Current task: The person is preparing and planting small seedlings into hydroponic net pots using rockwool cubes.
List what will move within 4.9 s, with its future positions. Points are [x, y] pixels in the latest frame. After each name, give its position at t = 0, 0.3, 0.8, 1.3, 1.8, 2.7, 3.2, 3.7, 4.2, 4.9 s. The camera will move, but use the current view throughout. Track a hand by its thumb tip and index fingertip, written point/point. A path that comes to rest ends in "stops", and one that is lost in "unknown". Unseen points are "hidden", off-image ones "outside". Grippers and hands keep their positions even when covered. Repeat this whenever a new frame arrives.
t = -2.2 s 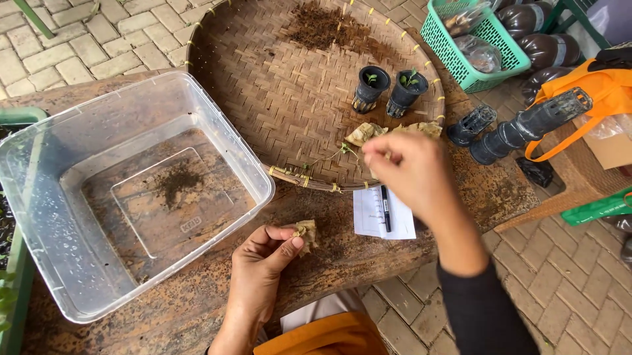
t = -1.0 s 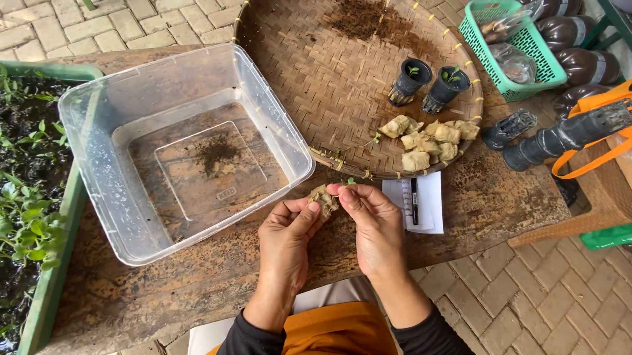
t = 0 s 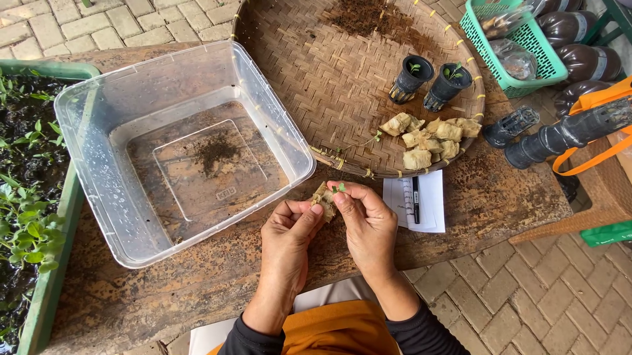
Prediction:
beige rockwool cube: [324, 201] [325, 201] [326, 201] [325, 204] [329, 204] [351, 192] [348, 196] [340, 203] [327, 219] [359, 214]
small green seedling: [340, 188] [336, 193] [337, 192] [336, 199] [334, 199] [343, 183] [339, 188] [329, 197] [317, 209] [376, 203]
black plastic net pot: [511, 126] [511, 126] [511, 126] [511, 126] [511, 126] [511, 126] [507, 117] [406, 197] [348, 214] [347, 221]
left hand: [314, 207]/[312, 207] [317, 208]/[316, 208] [316, 211]/[313, 191] [324, 212]/[319, 191] [323, 211]/[314, 187] [344, 200]/[341, 185] [341, 205]/[338, 187] [333, 213]/[329, 194] [321, 229]/[314, 214] [355, 240]/[314, 179]
right hand: [339, 195]/[336, 189] [335, 197]/[334, 190] [335, 200]/[335, 193] [340, 206]/[336, 196] [338, 217]/[340, 204] [529, 113]/[552, 74] [514, 125]/[526, 91] [403, 238]/[400, 191] [341, 250]/[348, 203] [371, 214]/[361, 153]

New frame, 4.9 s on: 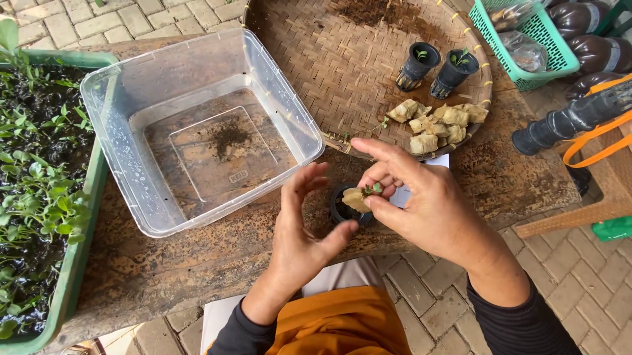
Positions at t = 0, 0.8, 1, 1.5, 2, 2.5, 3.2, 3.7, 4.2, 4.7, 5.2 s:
beige rockwool cube: [357, 199] hidden hidden hidden [348, 223] hidden hidden hidden hidden [399, 46] [400, 53]
black plastic net pot: [345, 207] [335, 212] [339, 210] [340, 207] [345, 215] [343, 214] [342, 211] [342, 210] [463, 71] [394, 54] [398, 56]
left hand: [353, 225]/[314, 166] [335, 230]/[341, 191] [330, 229]/[330, 182] [323, 202]/[326, 188] [318, 196]/[322, 191] [316, 195]/[320, 191] [314, 193]/[317, 191] [311, 190]/[317, 188] [380, 181]/[384, 166] [393, 166]/[395, 150] [389, 163]/[399, 149]
right hand: [368, 200]/[358, 139] [353, 215]/[339, 197] [354, 216]/[340, 196] [349, 231]/[332, 216] [380, 237]/[373, 224] [344, 235]/[352, 240] [351, 231]/[348, 221] [352, 233]/[350, 215] [436, 93]/[472, 40] [378, 67]/[389, 28] [385, 73]/[392, 40]

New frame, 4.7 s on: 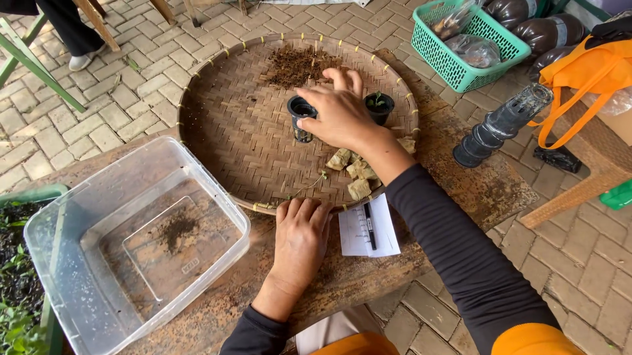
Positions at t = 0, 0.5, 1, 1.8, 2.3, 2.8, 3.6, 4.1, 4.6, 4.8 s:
beige rockwool cube: [303, 110] [312, 113] stops
black plastic net pot: [302, 117] [311, 116] [317, 120] stops
seedling with long thin root: [317, 180] [317, 180] [317, 180] [317, 180] [317, 180] hidden hidden [303, 176] [296, 196] [300, 192]
left hand: [329, 216]/[326, 201] [323, 215]/[327, 200] [323, 214]/[324, 197] [271, 208]/[265, 181] [267, 215]/[255, 176] [273, 215]/[267, 178] [345, 247]/[347, 231] [307, 200]/[295, 183] [303, 200]/[294, 205] [302, 201]/[294, 206]
right hand: [299, 126]/[299, 91] [311, 127]/[309, 98] [391, 94]/[390, 76] [318, 187]/[309, 175] [328, 172]/[324, 169] [290, 197]/[294, 190] [286, 194]/[293, 193] [293, 160]/[290, 160] [302, 192]/[298, 193] [309, 185]/[301, 184]

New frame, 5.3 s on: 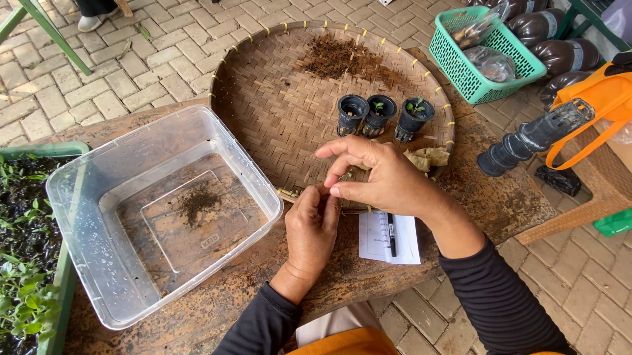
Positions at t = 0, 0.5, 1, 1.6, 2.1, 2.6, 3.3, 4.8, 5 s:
beige rockwool cube: [437, 156] [437, 156] [437, 156] [437, 153] [420, 154] [347, 190] [203, 213] [193, 163] [188, 158]
left hand: [335, 195]/[329, 193] [319, 192]/[311, 173] [340, 202]/[343, 190] [357, 216]/[357, 201] [370, 213]/[361, 191] [347, 204]/[343, 191] [210, 213]/[197, 210] [206, 171]/[191, 165] [194, 164]/[190, 159]
right hand: [336, 190]/[322, 152] [340, 164]/[338, 149] [346, 164]/[332, 149] [431, 161]/[429, 145] [432, 148]/[423, 139] [361, 190]/[355, 172] [215, 226]/[199, 203] [198, 172]/[193, 154] [192, 167]/[191, 150]

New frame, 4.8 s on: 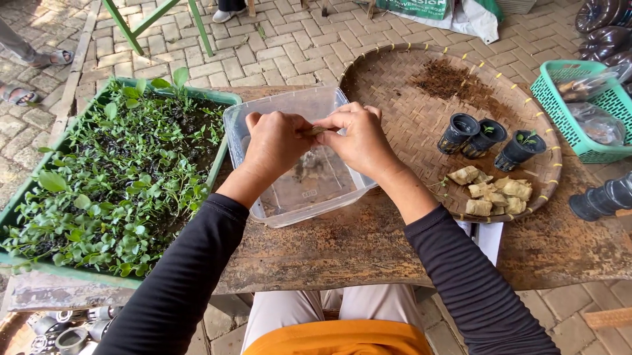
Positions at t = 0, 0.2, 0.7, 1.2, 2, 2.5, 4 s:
seedling with long thin root: [440, 183] [440, 183] [440, 183] [440, 183] [440, 183] [440, 183] [448, 167]
beige rockwool cube: [317, 130] [317, 124] [317, 129] [325, 124] [395, 168] [425, 209] [421, 201]
left hand: [322, 141]/[309, 134] [318, 131]/[313, 127] [312, 134]/[309, 120] [319, 127]/[295, 116] [384, 176]/[379, 172] [409, 218]/[407, 216] [408, 207]/[408, 206]
right hand: [317, 140]/[317, 124] [314, 134]/[317, 120] [325, 142]/[318, 119] [332, 137]/[336, 124] [400, 183]/[398, 179] [419, 220]/[432, 210] [454, 166]/[459, 165]

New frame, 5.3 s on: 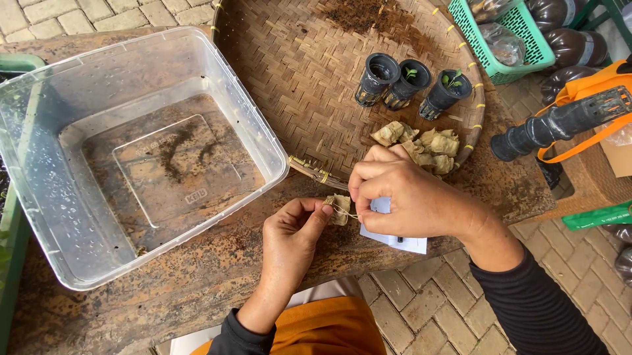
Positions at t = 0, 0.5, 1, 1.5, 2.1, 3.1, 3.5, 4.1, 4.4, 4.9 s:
seedling with long thin root: [347, 213] [350, 220] [353, 219] hidden hidden [331, 207] [338, 202] [358, 201] [344, 186] [340, 176]
beige rockwool cube: [338, 209] [342, 212] [343, 214] [344, 214] [341, 221] [327, 208] [336, 209] [357, 205] [345, 196] [341, 190]
stack of black net pots: [559, 124] [559, 124] [559, 124] [559, 124] [559, 124] [559, 124] [559, 124] [559, 124] [559, 124] [538, 101]
left hand: [327, 209]/[329, 208] [330, 209]/[329, 212] [330, 212]/[329, 214] [337, 217]/[333, 217] [338, 224]/[331, 199] [312, 209]/[313, 193] [327, 211]/[330, 198] [346, 212]/[345, 199] [334, 202]/[335, 193] [332, 197]/[331, 183]
right hand: [364, 218]/[371, 217] [367, 228]/[371, 227] [369, 223]/[378, 223] [362, 220]/[374, 221] [355, 226]/[365, 221] [328, 229]/[338, 197] [345, 216]/[347, 204] [359, 217]/[363, 203] [549, 103]/[606, 79] [540, 87]/[555, 81]

